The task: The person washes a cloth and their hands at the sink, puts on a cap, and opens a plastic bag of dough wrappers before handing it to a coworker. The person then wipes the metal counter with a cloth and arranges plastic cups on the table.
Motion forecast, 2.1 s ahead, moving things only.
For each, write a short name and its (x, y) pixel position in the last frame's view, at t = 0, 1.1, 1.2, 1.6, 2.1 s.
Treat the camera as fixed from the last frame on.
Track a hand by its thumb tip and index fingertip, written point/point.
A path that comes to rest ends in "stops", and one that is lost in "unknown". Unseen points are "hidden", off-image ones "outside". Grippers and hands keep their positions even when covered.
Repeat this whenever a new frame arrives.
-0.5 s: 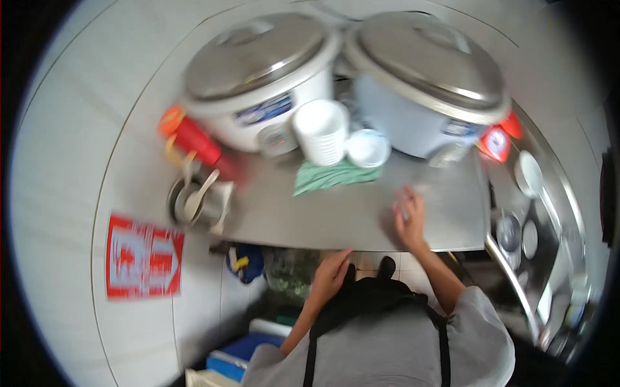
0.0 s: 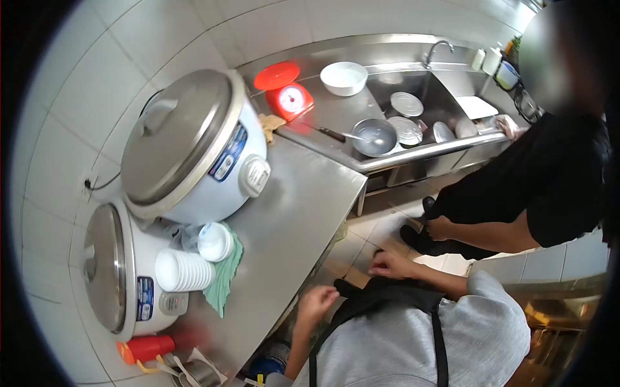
left hand: (335, 299)/(332, 295) (415, 279)/(413, 264) (425, 282)/(424, 267) (420, 296)/(418, 276) (382, 297)/(379, 294)
right hand: (372, 275)/(371, 270) (569, 185)/(572, 174) (569, 179)/(573, 169) (555, 131)/(558, 120) (486, 184)/(489, 172)

